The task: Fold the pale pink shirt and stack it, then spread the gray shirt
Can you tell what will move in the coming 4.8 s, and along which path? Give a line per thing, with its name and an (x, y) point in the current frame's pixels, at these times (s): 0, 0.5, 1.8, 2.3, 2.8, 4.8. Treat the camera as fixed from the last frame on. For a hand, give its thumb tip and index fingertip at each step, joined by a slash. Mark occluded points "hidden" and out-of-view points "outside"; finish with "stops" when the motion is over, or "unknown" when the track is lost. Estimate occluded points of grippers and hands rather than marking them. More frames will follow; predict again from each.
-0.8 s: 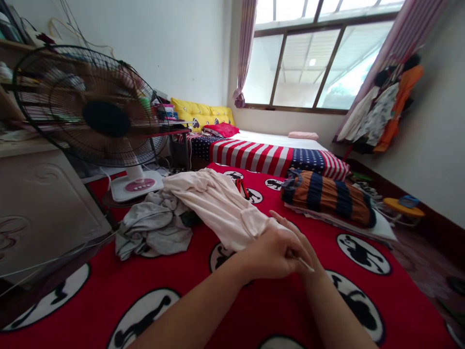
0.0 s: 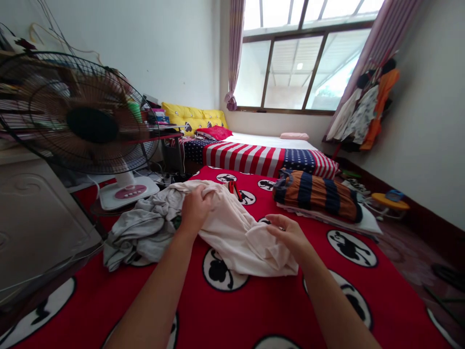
pale pink shirt: (232, 229) (262, 240) (279, 229) (268, 220) (279, 217) (260, 242)
left hand: (213, 192)/(213, 191) (272, 212)/(274, 215) (240, 197)/(240, 198) (232, 190)/(229, 186) (212, 182)/(209, 180) (213, 182)/(215, 191)
right hand: (265, 227)/(265, 218) (277, 216)/(277, 215) (308, 206)/(306, 206) (318, 201)/(316, 196) (378, 202)/(386, 196) (292, 255)/(287, 233)

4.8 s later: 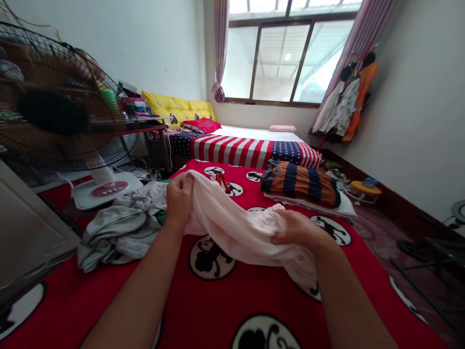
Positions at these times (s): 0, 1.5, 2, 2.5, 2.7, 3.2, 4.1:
pale pink shirt: (243, 231) (310, 189) (284, 255) (276, 279) (270, 276) (275, 266) (282, 271)
left hand: (195, 173)/(198, 183) (125, 83)/(130, 59) unknown
right hand: (276, 241)/(272, 221) outside unknown

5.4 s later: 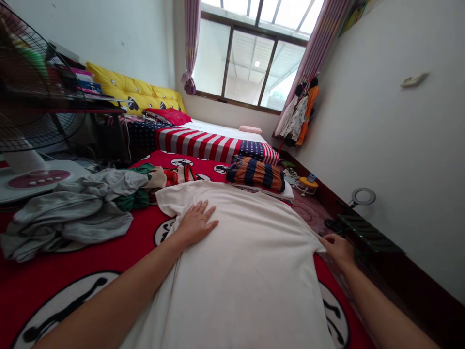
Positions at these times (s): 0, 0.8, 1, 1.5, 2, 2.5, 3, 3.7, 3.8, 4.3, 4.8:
pale pink shirt: (240, 262) (233, 271) (234, 272) (234, 275) (227, 271) (239, 254) (240, 242) (238, 254) stops
left hand: (217, 221)/(214, 208) (170, 264)/(156, 266) (160, 311)/(150, 299) (125, 329)/(109, 334) (89, 323)/(87, 321) (230, 210)/(223, 199) unknown
right hand: (322, 238)/(325, 240) (272, 239)/(270, 237) (272, 239)/(269, 237) (272, 241)/(269, 236) (272, 241)/(269, 236) (274, 243)/(270, 237) (271, 200)/(273, 198) (255, 203)/(255, 198) (247, 209)/(249, 199) (229, 196)/(224, 195) (214, 194)/(214, 186)

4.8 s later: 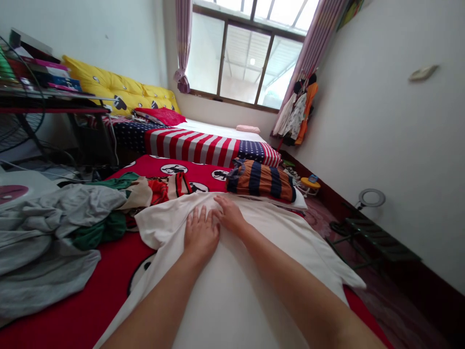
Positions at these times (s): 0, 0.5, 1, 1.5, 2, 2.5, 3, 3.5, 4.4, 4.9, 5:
left hand: (217, 223)/(211, 210) (218, 223)/(211, 210) (192, 278)/(197, 246) (222, 262)/(220, 236) (235, 218)/(228, 205) unknown
right hand: (213, 210)/(213, 199) (299, 236)/(305, 222) (329, 322)/(324, 284) (296, 277)/(297, 251) (260, 226)/(263, 214) unknown

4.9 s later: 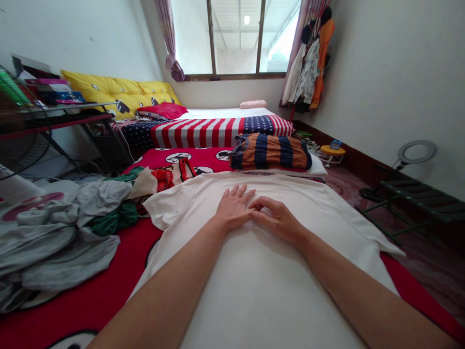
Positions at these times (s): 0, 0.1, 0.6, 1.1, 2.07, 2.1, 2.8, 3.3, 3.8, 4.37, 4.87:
pale pink shirt: (256, 252) (256, 252) (256, 252) (256, 252) (256, 252) (256, 252) (245, 258) (256, 261) (264, 268) (264, 257) (281, 257)
right hand: (252, 212)/(250, 212) (252, 212)/(250, 212) (274, 200)/(274, 189) (291, 193)/(298, 185) (303, 263)/(301, 236) (309, 258)/(309, 236) (253, 236)/(248, 239) (254, 236)/(248, 238) (253, 224)/(255, 212) (232, 207)/(236, 204) (258, 188)/(257, 184)

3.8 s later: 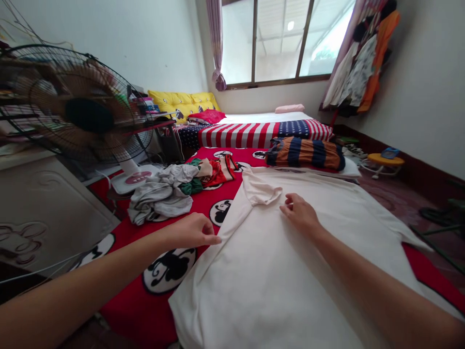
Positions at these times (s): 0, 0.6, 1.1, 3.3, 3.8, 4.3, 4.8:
pale pink shirt: (287, 252) (288, 246) (304, 250) (313, 258) (309, 255) (302, 257) (293, 260)
left hand: (221, 241)/(208, 246) (220, 261)/(213, 255) (274, 282)/(268, 273) (276, 206)/(271, 192) (276, 208)/(274, 195) stops
right hand: (283, 204)/(284, 197) (266, 191)/(269, 190) (288, 180)/(288, 177) (374, 208)/(375, 205) (399, 224)/(410, 236) unknown

